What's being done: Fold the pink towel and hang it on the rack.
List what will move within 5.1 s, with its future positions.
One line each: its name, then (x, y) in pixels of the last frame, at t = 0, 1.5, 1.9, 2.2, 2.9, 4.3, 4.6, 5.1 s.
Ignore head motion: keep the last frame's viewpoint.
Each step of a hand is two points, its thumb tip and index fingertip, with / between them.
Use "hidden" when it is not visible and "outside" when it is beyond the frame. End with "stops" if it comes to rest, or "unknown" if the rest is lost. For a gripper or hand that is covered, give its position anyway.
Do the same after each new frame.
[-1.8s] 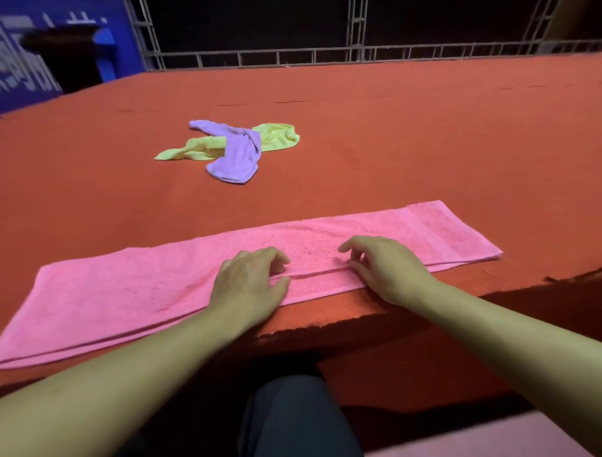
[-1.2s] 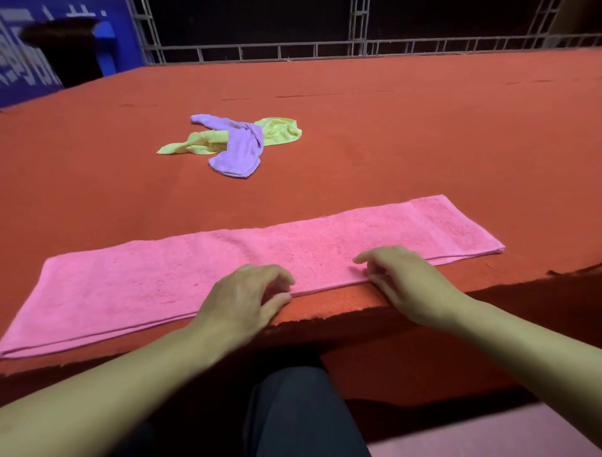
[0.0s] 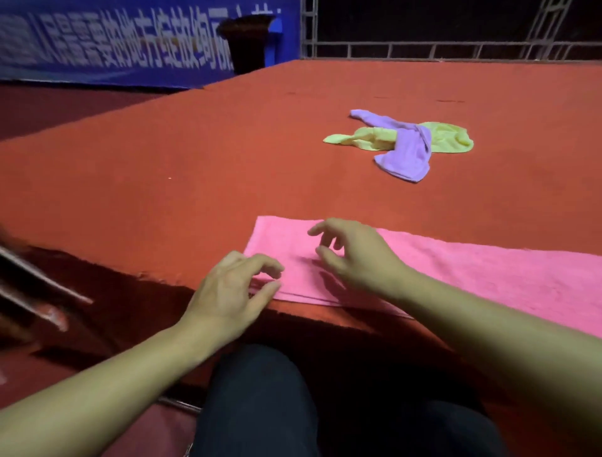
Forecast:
pink towel: (442, 273) (438, 267) (423, 274) (424, 274) (442, 267) (503, 273) (525, 280) (536, 286)
left hand: (277, 286)/(281, 274) (288, 232)/(297, 214) (359, 266)/(361, 234) (494, 262)/(493, 234) outside outside outside outside
right hand: (319, 247)/(308, 233) (316, 219)/(313, 204) (408, 269)/(411, 245) (512, 258)/(516, 234) outside outside outside outside

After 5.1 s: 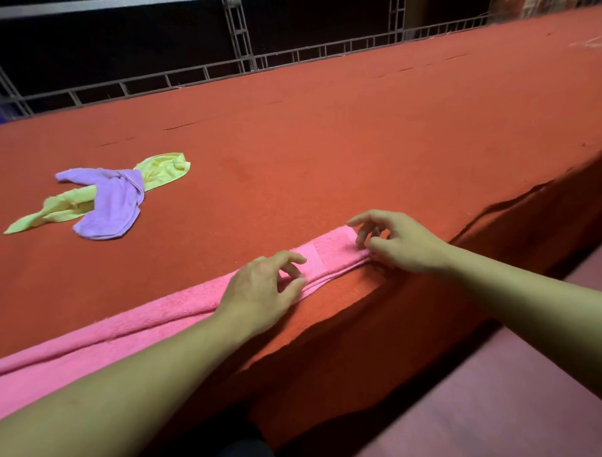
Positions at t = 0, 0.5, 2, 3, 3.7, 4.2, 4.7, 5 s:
pink towel: (174, 316) (70, 364) (52, 377) (38, 413) (100, 377) (88, 386) (84, 388) (95, 381)
left hand: (303, 280)/(305, 262) (182, 300)/(192, 285) outside outside (46, 392)/(50, 368) (11, 405)/(31, 387) (0, 452)/(26, 422) (65, 395)/(83, 373)
right hand: (373, 241)/(348, 227) (226, 275)/(195, 265) outside outside (143, 328)/(134, 313) (141, 331)/(126, 321) (144, 356)/(121, 345) (188, 330)/(158, 319)

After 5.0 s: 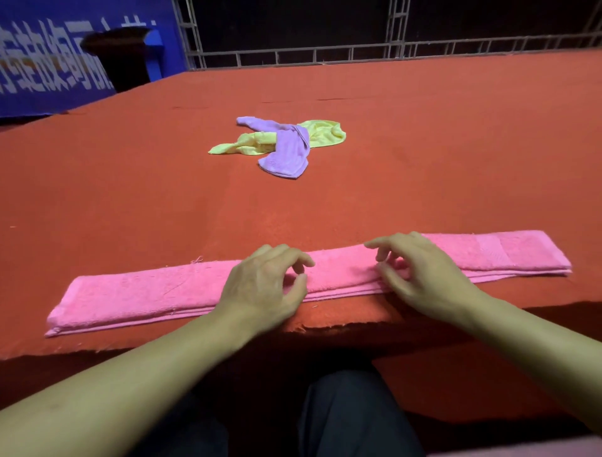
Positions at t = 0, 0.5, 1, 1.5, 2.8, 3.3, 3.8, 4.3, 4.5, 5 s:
pink towel: (315, 273) (296, 275) (306, 274) (337, 268) (330, 262) (364, 256) (375, 251) (303, 269) (232, 278) (221, 271)
left hand: (303, 274)/(310, 264) (392, 255)/(400, 242) (436, 259)/(445, 250) (481, 268)/(489, 255) (508, 243)/(501, 227) (541, 223)/(509, 216) (501, 221)/(484, 191) (313, 234)/(261, 183) (198, 262)/(160, 213) (70, 303)/(45, 269)
right hand: (382, 266)/(366, 247) (461, 252)/(447, 235) (537, 244)/(524, 228) (542, 243)/(554, 221) (521, 227)/(519, 205) (525, 214)/(524, 200) (500, 193)/(487, 177) (285, 195)/(277, 172) (179, 222)/(171, 203) (74, 273)/(75, 259)

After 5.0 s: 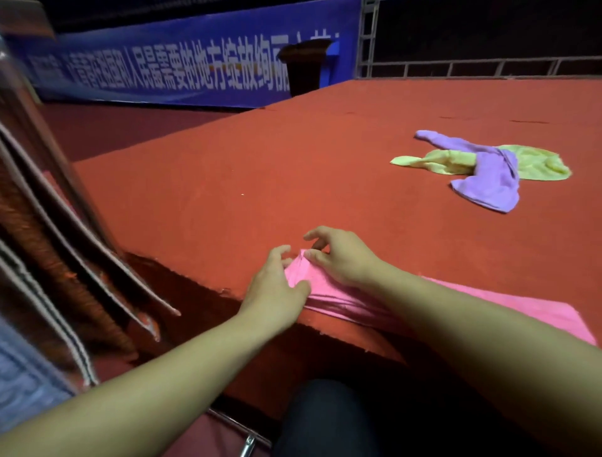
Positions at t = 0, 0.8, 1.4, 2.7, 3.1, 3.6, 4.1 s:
pink towel: (442, 302) (462, 320) (408, 305) (405, 301) (481, 289) (325, 200) outside
left hand: (304, 280)/(289, 243) (343, 284)/(351, 258) (459, 298)/(456, 265) (565, 308)/(560, 300) (530, 206)/(532, 198) outside unknown
right hand: (304, 252)/(303, 240) (365, 294)/(363, 263) (470, 308)/(462, 277) (593, 337)/(578, 307) (540, 229)/(536, 203) outside unknown

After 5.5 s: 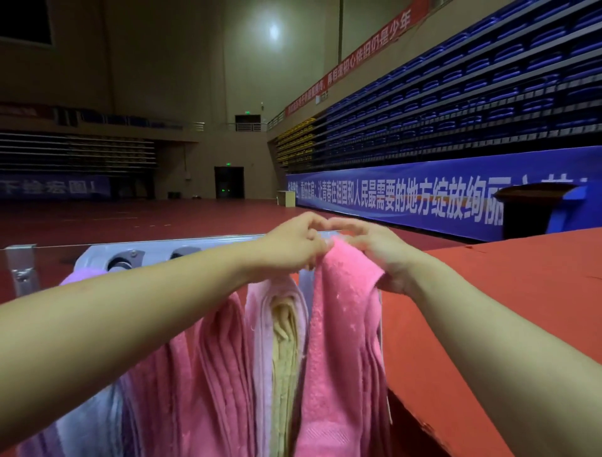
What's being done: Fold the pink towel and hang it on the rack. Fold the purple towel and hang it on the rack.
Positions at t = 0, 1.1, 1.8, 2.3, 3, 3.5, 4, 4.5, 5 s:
pink towel: (343, 344) (321, 334) (341, 382) (348, 371) (332, 353) (372, 371) (519, 451) stops
left hand: (331, 242)/(334, 232) (301, 254)/(302, 234) (345, 310)/(315, 261) (337, 334)/(288, 298) (299, 409)/(318, 370) (377, 439)/(363, 390) outside outside outside
right hand: (333, 247)/(323, 228) (314, 242)/(309, 222) (363, 283)/(348, 260) (368, 312)/(357, 282) (359, 424)/(350, 392) (410, 439)/(401, 403) outside outside outside

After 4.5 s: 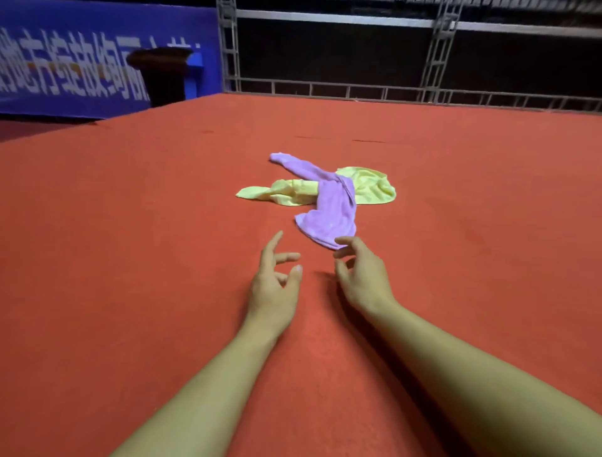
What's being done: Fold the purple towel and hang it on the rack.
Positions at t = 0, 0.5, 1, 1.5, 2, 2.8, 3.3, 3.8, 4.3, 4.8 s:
purple towel: (332, 201) (330, 205) (329, 221) (366, 315) outside (258, 318) (260, 314) (191, 393) (239, 327) (224, 318)
left hand: (296, 270)/(283, 232) (290, 274)/(285, 245) (292, 281)/(295, 253) (318, 413)/(349, 362) (436, 387)/(410, 290) (146, 231)/(136, 211) (261, 403)/(256, 362) outside (230, 310)/(222, 288) (266, 304)/(246, 281)
right hand: (340, 263)/(335, 242) (337, 244)/(338, 227) (333, 281)/(342, 253) (351, 397)/(367, 352) (411, 335)/(436, 261) (197, 224)/(195, 183) (274, 365)/(267, 331) outside/(272, 416) (295, 301)/(293, 277) (299, 233)/(305, 220)

